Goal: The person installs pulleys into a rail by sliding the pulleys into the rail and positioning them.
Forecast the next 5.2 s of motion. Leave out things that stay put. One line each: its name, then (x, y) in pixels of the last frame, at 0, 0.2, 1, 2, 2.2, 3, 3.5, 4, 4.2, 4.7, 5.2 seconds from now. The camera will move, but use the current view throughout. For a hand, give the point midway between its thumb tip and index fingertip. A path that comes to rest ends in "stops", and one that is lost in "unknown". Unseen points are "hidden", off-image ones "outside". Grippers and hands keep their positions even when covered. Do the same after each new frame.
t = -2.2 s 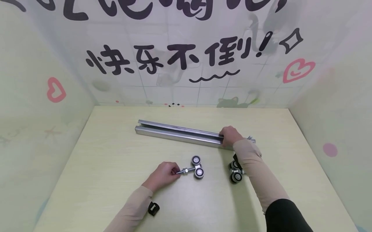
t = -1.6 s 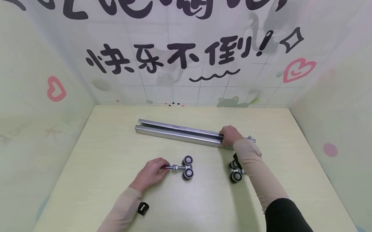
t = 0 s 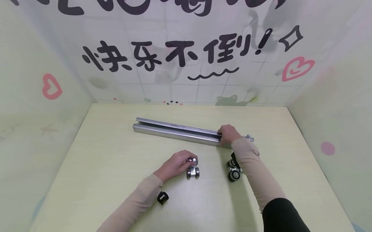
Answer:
four-wheel metal pulley with bolt: (193, 168) (193, 168) (191, 167) (187, 165) (181, 162) (158, 145) (147, 141) (138, 139) (132, 138) (124, 135) (122, 129)
left hand: (191, 162) (190, 162) (187, 163) (182, 160) (176, 156) (150, 138) (139, 133) (128, 131) (122, 129) (113, 125) (111, 119)

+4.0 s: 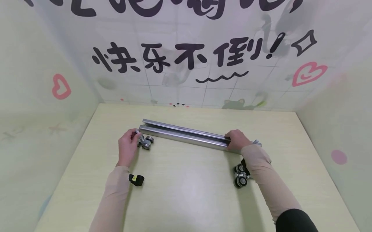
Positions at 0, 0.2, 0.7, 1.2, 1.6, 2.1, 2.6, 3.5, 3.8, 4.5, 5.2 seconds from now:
four-wheel metal pulley with bolt: (144, 141) (139, 139) (131, 136) (128, 130) (132, 125) (136, 124) (136, 122) (143, 122) (146, 123) (154, 124) (153, 124)
left hand: (135, 132) (129, 130) (120, 126) (118, 120) (121, 115) (126, 114) (129, 113) (137, 116) (141, 117) (150, 119) (149, 129)

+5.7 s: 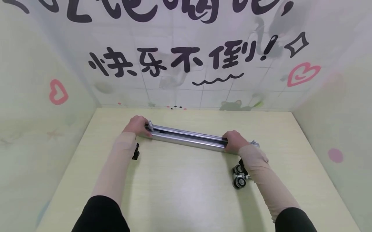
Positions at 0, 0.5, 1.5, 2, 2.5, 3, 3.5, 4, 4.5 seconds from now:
four-wheel metal pulley with bolt: (151, 127) (151, 127) (149, 129) (150, 128) (152, 128) (160, 129) (165, 130) (171, 131) (178, 131)

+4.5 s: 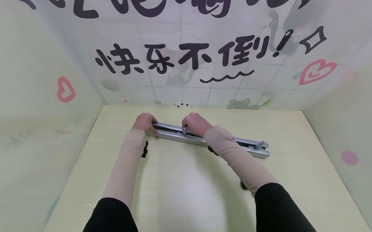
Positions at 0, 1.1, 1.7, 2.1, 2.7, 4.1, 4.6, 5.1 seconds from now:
four-wheel metal pulley with bolt: (185, 130) (196, 133) (201, 133) stops
right hand: (180, 127) (192, 129) (197, 130) (198, 130) (199, 131) (228, 145) stops

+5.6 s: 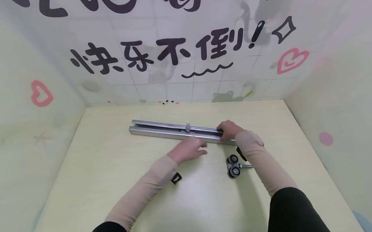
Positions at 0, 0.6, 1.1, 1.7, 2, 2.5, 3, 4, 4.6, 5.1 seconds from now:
four-wheel metal pulley with bolt: (235, 166) (238, 166) (234, 165) (230, 167) (225, 168) (221, 166) (216, 168) (216, 168) (203, 154) (191, 151)
left hand: (201, 150) (236, 171) (240, 171) (236, 176) (235, 178) (221, 167) (211, 163) (213, 164) (198, 150) (184, 145)

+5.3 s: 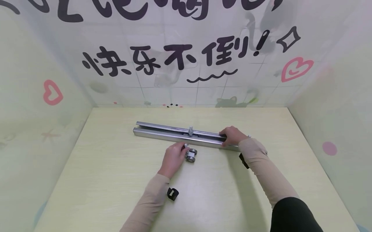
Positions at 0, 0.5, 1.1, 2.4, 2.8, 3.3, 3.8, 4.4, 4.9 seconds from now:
four-wheel metal pulley with bolt: (189, 153) (176, 150) (156, 146) (128, 142) (123, 137) (124, 130) (127, 127) (130, 125) (133, 125)
left hand: (183, 147) (169, 143) (147, 138) (116, 133) (112, 128) (112, 121) (115, 118) (121, 116) (125, 116)

